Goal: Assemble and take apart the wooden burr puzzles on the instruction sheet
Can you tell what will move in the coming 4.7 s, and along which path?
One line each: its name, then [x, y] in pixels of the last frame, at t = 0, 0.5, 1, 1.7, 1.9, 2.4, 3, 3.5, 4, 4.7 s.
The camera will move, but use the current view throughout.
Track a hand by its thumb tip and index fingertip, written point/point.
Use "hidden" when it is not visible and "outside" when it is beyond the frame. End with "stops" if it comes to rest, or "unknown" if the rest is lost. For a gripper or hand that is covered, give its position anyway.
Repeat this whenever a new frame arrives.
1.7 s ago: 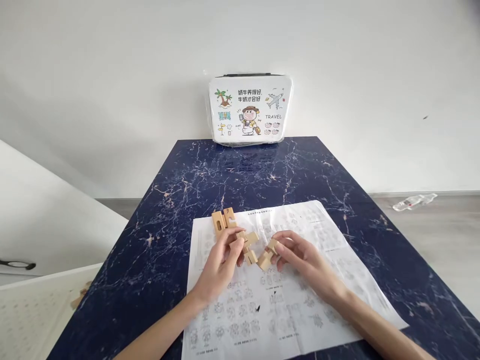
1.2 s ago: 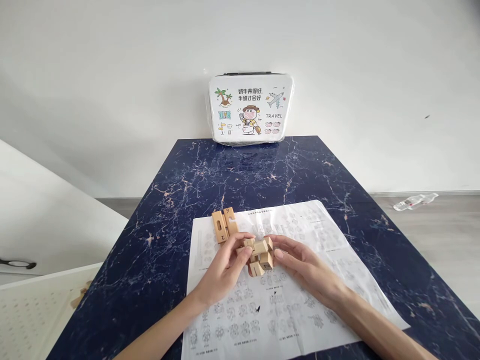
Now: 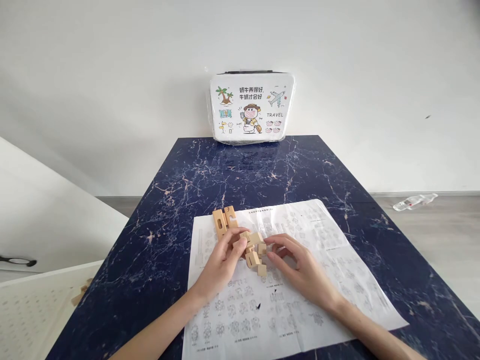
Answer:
pale wooden burr puzzle body: [251, 247] [250, 245] [251, 247] [253, 250] [257, 255] [256, 255] [260, 263] [262, 265] [261, 267] [285, 223]
pale notched wooden bar: [262, 260] [263, 260] [274, 259] [274, 260] [271, 263] [271, 262] [270, 268] [266, 276] [265, 274] hidden
left hand: [247, 237]/[251, 233] [245, 235]/[250, 232] [248, 236]/[257, 231] [269, 274]/[258, 235] [270, 280]/[262, 239] [268, 278]/[261, 238] [269, 285]/[269, 245] [274, 290]/[276, 253] [273, 293]/[271, 249] [265, 269]/[257, 233]
right hand: [268, 251]/[262, 245] [261, 278]/[257, 247] [276, 276]/[261, 241] [276, 276]/[261, 239] [273, 276]/[260, 245] [273, 275]/[260, 248] [267, 279]/[259, 254] [265, 288]/[259, 259] [271, 265]/[266, 269] [294, 227]/[283, 246]

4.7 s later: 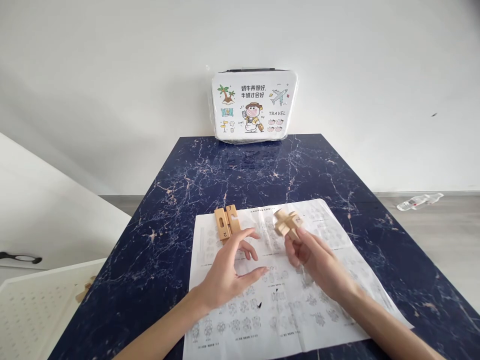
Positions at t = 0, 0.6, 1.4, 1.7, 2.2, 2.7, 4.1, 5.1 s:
pale wooden burr puzzle body: [287, 222] [327, 211] stops
flat slotted wooden piece marked 2: [222, 223] [223, 226] [227, 228] [228, 229] [228, 230] [237, 243] [255, 263] [255, 248]
flat notched wooden piece marked 3: [233, 219] [234, 220] [235, 221] [237, 224] [236, 225] [248, 239] [271, 261] [274, 250]
left hand: [266, 268]/[259, 232] [240, 236]/[230, 210] [242, 236]/[234, 207] [243, 238]/[235, 209] [244, 239]/[233, 209] [255, 258]/[247, 219] [276, 300]/[273, 236] [273, 286]/[257, 224]
right hand: [296, 226]/[285, 245] [323, 211]/[319, 215] [279, 239]/[281, 252] [278, 240]/[280, 252] [277, 241]/[279, 253] [275, 244]/[278, 255] [268, 256]/[279, 269] [276, 250]/[269, 260]

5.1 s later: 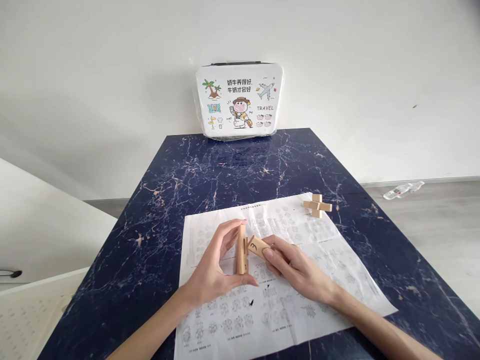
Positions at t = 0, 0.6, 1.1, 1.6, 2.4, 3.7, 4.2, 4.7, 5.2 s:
flat slotted wooden piece marked 2: [241, 249] [246, 261] [251, 269] [246, 261] [247, 262] [249, 256] [255, 263] stops
flat notched wooden piece marked 3: [262, 249] [260, 259] [259, 263] [255, 257] [255, 258] [255, 253] [250, 260] stops
left hand: [261, 286]/[244, 223] [261, 300]/[256, 238] [263, 307]/[264, 246] [262, 299]/[255, 236] [262, 304]/[255, 237] [261, 294]/[247, 227] [267, 302]/[255, 234] [264, 298]/[259, 235] [264, 297]/[258, 235]
right hand: [265, 249]/[259, 259] [261, 259]/[267, 274] [259, 262]/[254, 269] [265, 252]/[260, 259] [265, 252]/[260, 258] [270, 242]/[266, 251] [262, 252]/[261, 262] [262, 254]/[259, 259] [261, 251]/[261, 263]

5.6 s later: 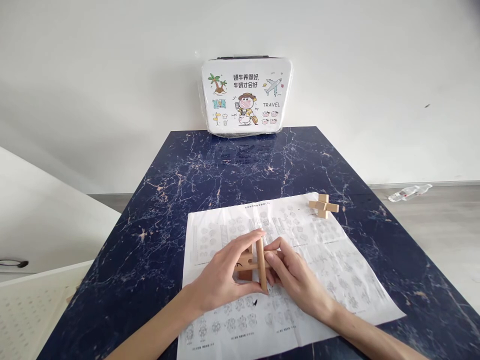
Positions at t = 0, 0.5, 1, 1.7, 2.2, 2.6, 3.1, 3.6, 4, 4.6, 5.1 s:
flat slotted wooden piece marked 2: [261, 265] [276, 238] [277, 236] [262, 256] [248, 263] [249, 264] [254, 263] [255, 265] [254, 263] [250, 259] [268, 226]
flat notched wooden piece marked 3: [252, 262] [266, 233] [268, 233] [257, 253] [251, 261] [250, 262] [256, 262] [258, 263] [257, 262] [251, 255] [267, 219]
flat notched wooden piece marked 1: [245, 270] [245, 270] [245, 270] [242, 246] [251, 265] [251, 266] [256, 269] [257, 272] [255, 269] [250, 264] [267, 232]
left hand: [269, 296]/[264, 235] [259, 264]/[245, 223] [257, 298]/[257, 233] [255, 278]/[234, 214] [266, 307]/[250, 228] [267, 308]/[256, 233] [272, 309]/[264, 237] [276, 310]/[267, 240] [271, 304]/[264, 239] [261, 297]/[255, 233] [247, 247]/[240, 216]
right hand: [266, 249]/[265, 263] [283, 228]/[281, 245] [284, 226]/[282, 242] [266, 259]/[264, 263] [264, 267]/[259, 267] [265, 266]/[261, 267] [266, 267]/[261, 252] [268, 265]/[259, 247] [267, 264]/[257, 244] [266, 264]/[255, 237] [279, 228]/[280, 238]

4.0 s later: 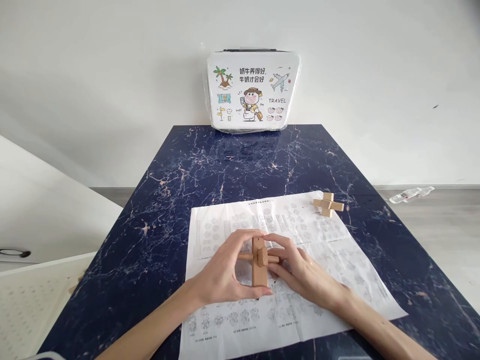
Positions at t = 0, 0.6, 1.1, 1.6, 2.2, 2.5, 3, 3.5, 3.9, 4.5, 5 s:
flat slotted wooden piece marked 2: [259, 258] [256, 254] [274, 222] [312, 200] [313, 194] stops
flat notched wooden piece marked 3: [263, 257] [258, 251] [275, 215] [313, 204] [320, 196] stops
flat notched wooden piece marked 1: [259, 264] [255, 259] [272, 228] [307, 197] [309, 192] stops
left hand: [275, 299]/[268, 235] [265, 291]/[260, 228] [251, 242]/[245, 212] [248, 235]/[244, 213] [256, 253]/[258, 258] [256, 258]/[257, 263] stops
right hand: [271, 260]/[261, 239] [269, 260]/[259, 233] [284, 224]/[285, 234] [306, 209]/[300, 209] [280, 227]/[279, 237] [281, 228]/[278, 237] [281, 228]/[278, 237] [281, 228]/[278, 238] [280, 228]/[278, 237] [296, 213]/[291, 226] [336, 199]/[334, 220]

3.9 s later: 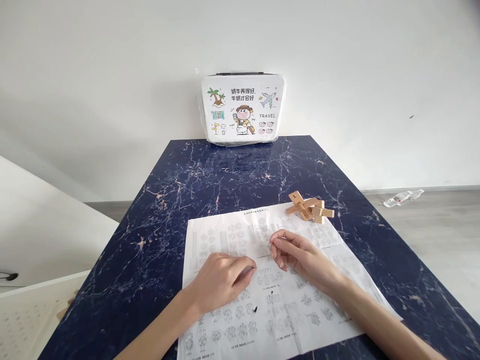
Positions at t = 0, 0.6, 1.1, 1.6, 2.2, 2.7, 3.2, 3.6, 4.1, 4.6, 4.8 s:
pale wooden burr puzzle body: [319, 211] [319, 211] [318, 210] [316, 207] [316, 209] [330, 209] [278, 267] [263, 277] [260, 269] [263, 276] [263, 276]
left hand: [251, 269]/[253, 273] [250, 269]/[254, 273] [250, 268]/[253, 273] [250, 268]/[253, 273] [250, 269]/[254, 275] [250, 269]/[255, 275] [267, 301]/[261, 248] [273, 313]/[266, 252] [272, 298]/[258, 248] [277, 313]/[263, 254] [277, 310]/[263, 254]
right hand: [273, 238]/[273, 247] [289, 223]/[284, 236] [326, 207]/[326, 228] [319, 209]/[331, 228] [317, 207]/[320, 215] [320, 208]/[318, 224] [275, 287]/[292, 302] [270, 295]/[284, 301] [264, 278]/[276, 289] [266, 279]/[268, 277] [269, 278]/[269, 275]

